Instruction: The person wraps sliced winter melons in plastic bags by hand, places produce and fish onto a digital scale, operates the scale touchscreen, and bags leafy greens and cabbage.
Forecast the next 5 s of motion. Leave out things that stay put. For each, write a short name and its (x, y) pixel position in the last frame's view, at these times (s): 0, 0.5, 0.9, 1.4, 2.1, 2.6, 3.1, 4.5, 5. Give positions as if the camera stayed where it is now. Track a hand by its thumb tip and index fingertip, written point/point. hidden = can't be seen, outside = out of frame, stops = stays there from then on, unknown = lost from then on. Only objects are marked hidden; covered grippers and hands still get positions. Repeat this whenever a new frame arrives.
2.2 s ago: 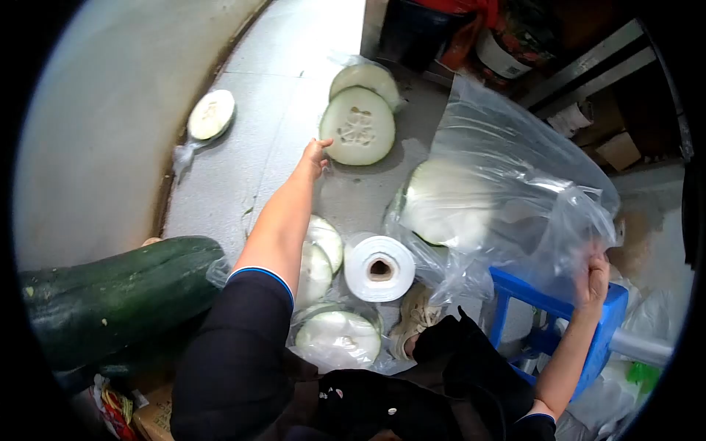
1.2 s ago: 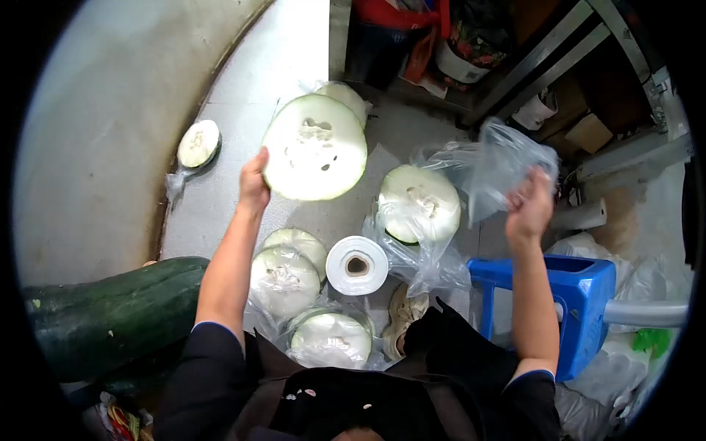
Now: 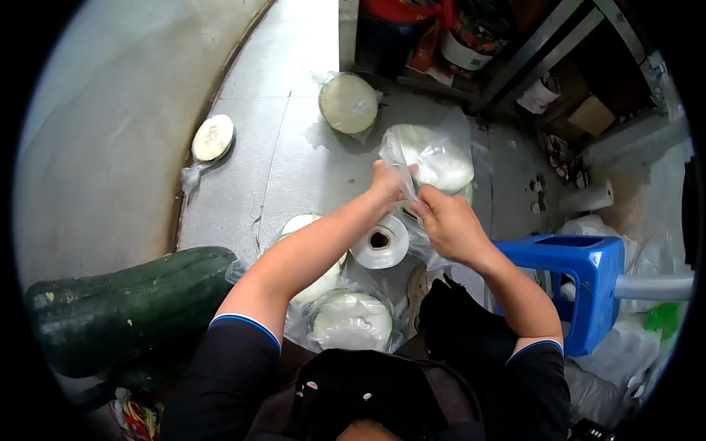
large winter melon slice: (430, 160) (442, 176) (442, 176) (442, 176) (442, 176) hidden hidden hidden hidden
clear plastic melon bag: (425, 165) (448, 187) (448, 197) (448, 197) (448, 197) hidden hidden hidden hidden
left hand: (408, 165)/(402, 161) (407, 187)/(405, 193) (261, 268)/(251, 262) unknown
right hand: (417, 203)/(423, 209) (478, 244)/(482, 243) (539, 281)/(543, 235) (680, 228)/(668, 228) unknown

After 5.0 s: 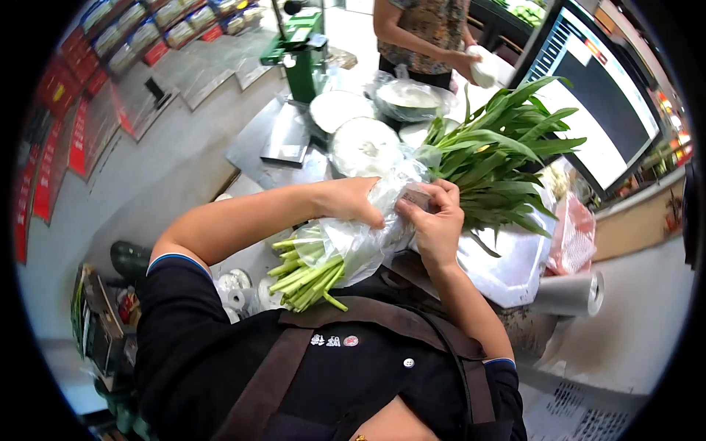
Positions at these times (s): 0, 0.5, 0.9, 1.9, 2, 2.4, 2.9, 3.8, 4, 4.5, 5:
bagged bunch of leafy greens: (414, 182) (328, 124) (351, 93) stops
clear plastic cabbage bag: hidden hidden hidden hidden hidden hidden (565, 300) (553, 294) (539, 269) (521, 196) (473, 208)
roll of plastic bags: (569, 294) (569, 294) (569, 294) (570, 292) (569, 293) (569, 297) (570, 292) (585, 294) stops
left hand: (381, 227)/(396, 204) (299, 154)/(306, 152) (336, 102)/(333, 102) (442, 236)/(452, 229) (481, 291)/(492, 280) (577, 292)/(602, 268) (552, 320)/(551, 315) (547, 275)/(558, 271) (510, 225)/(546, 231) (468, 138)/(494, 105) (455, 187)/(464, 155)
right hand: (401, 206)/(414, 186) (383, 172)/(395, 158) (517, 206)/(521, 191) (595, 295)/(593, 299) (596, 295)/(595, 295) (594, 298)/(596, 280) (592, 279)/(603, 271) (555, 283)/(554, 278) (562, 260)/(560, 253) (545, 225)/(544, 231) (544, 220)/(546, 198)

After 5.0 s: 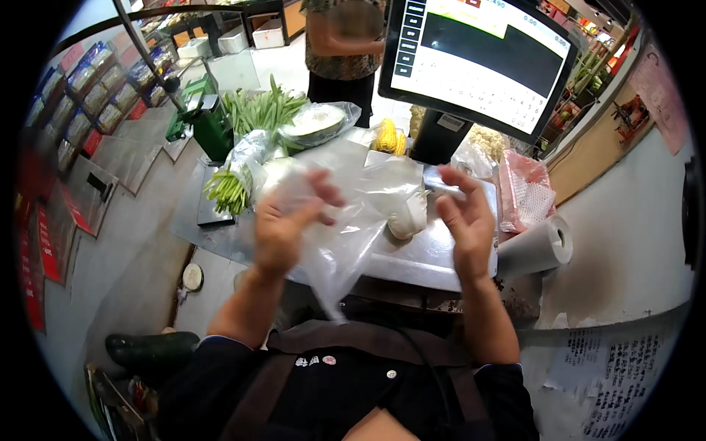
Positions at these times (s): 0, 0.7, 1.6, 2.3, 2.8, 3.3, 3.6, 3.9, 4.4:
clear plastic cabbage bag: (347, 220) (224, 241) (347, 230) (340, 243) (255, 218) (276, 212) (277, 214) (256, 207) (236, 208)
left hand: (319, 209)/(323, 174) (149, 253)/(145, 204) (305, 222)/(309, 226) (271, 236)/(277, 233) (226, 243)/(234, 231) (234, 243)/(237, 234) (238, 244)/(239, 233) (225, 248)/(232, 239) (215, 255)/(214, 226)
right hand: (430, 204)/(437, 177) (301, 203)/(291, 205) (372, 212)/(376, 227) (403, 213)/(422, 221) (520, 134)/(523, 113) (526, 131)/(529, 111) (520, 136)/(522, 115) (515, 125)/(513, 111) (470, 85)/(466, 55)

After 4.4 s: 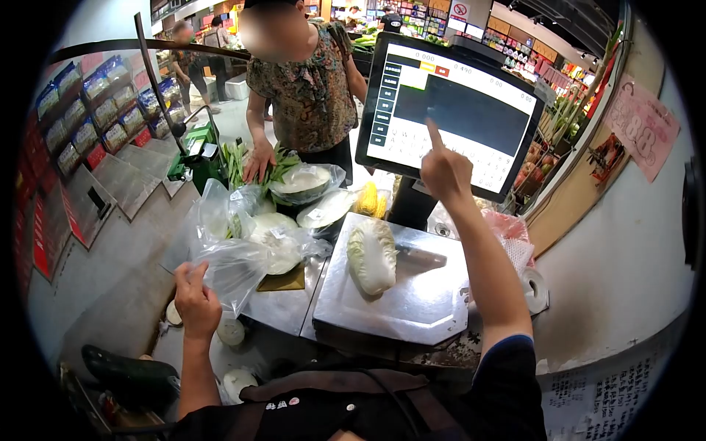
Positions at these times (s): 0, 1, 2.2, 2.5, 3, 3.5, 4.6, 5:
napa cabbage: (372, 256) (372, 256) (394, 262) (389, 250) (382, 287) (356, 243) (218, 206) (197, 202)
clear plastic cabbage bag: (224, 251) (494, 261) (392, 249) (403, 246) (395, 272) (376, 236) (206, 194) (188, 187)
left hand: (202, 288)/(204, 264) (321, 242)/(313, 234) (380, 279)/(360, 192) (373, 263)/(383, 204) (382, 234)/(393, 239) (362, 205)/(369, 199) (195, 161)/(195, 161) (173, 157)/(173, 157)
right hand: (434, 153)/(431, 125) (535, 280)/(536, 286) (443, 249)/(436, 243) (461, 224)/(450, 221) (458, 258)/(460, 240) (447, 354)/(449, 352) (206, 190)/(215, 191) (169, 157)/(179, 152)

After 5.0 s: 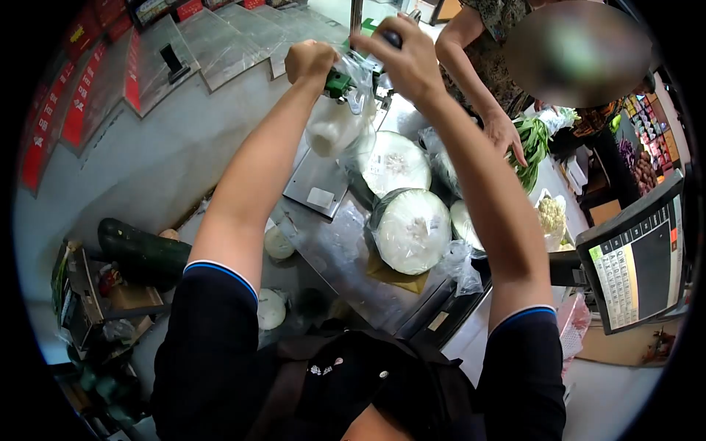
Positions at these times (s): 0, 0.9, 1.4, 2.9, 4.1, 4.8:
large winter melon slice: hidden hidden hidden (254, 314) (246, 322) (363, 243)
clear plastic melon bag: hidden hidden hidden (250, 318) (239, 334) (343, 238)
napa cabbage: (333, 127) (448, 145) (444, 162) hidden hidden hidden
clear plastic cabbage bag: (340, 110) (454, 136) (450, 159) hidden hidden hidden
left hand: (332, 55)/(330, 54) (457, 96)/(457, 100) (462, 126)/(456, 123) (245, 332)/(225, 334) (224, 355)/(226, 350) (289, 276)/(298, 257)
right hand: (353, 68)/(368, 63) (461, 322)/(465, 319) (465, 366)/(469, 364) (321, 372)/(322, 369) (298, 349)/(300, 356) (445, 262)/(412, 240)

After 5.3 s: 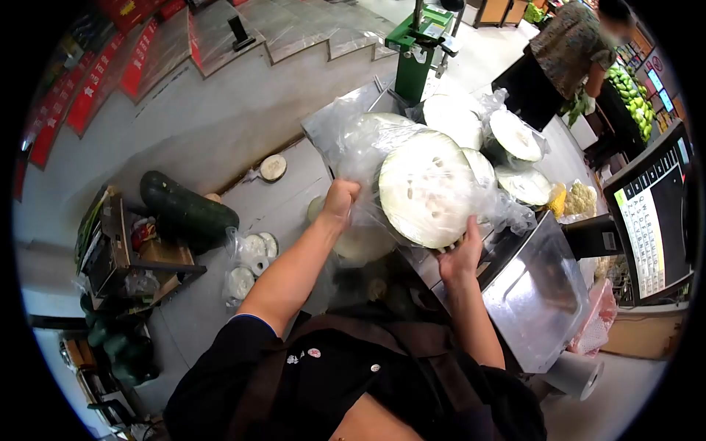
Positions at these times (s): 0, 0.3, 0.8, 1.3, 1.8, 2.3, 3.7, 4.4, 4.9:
large winter melon slice: (428, 190) (432, 191) (533, 244) (550, 318) stops
clear plastic melon bag: (414, 190) (418, 192) (516, 240) (532, 300) stops
bagged winter melon slice: hidden hidden (446, 222) (452, 244) (452, 244) (452, 244) (478, 241) (485, 246) (485, 246)
bagged winter melon slice: (357, 237) (361, 236) (362, 235) (362, 234) (364, 231) (368, 260) (403, 179) (428, 189) (428, 189)
bagged winter melon slice: (377, 139) (384, 143) (388, 153) (411, 158) stops
left hand: (357, 192)/(362, 189) (345, 179)/(368, 173) (344, 156)/(373, 162) (366, 177)/(373, 173) (376, 178)/(380, 177) (386, 168)/(382, 171) (351, 158)/(368, 164) (433, 289)/(449, 269) (382, 250)/(399, 236)
right hand: (476, 213)/(457, 207) (444, 225)/(453, 219) (552, 289)/(542, 276) (545, 348)/(554, 355) (366, 242)/(359, 239) (385, 287)/(379, 285) (449, 267)/(446, 256) (611, 304)/(615, 285) (666, 211)/(680, 195)

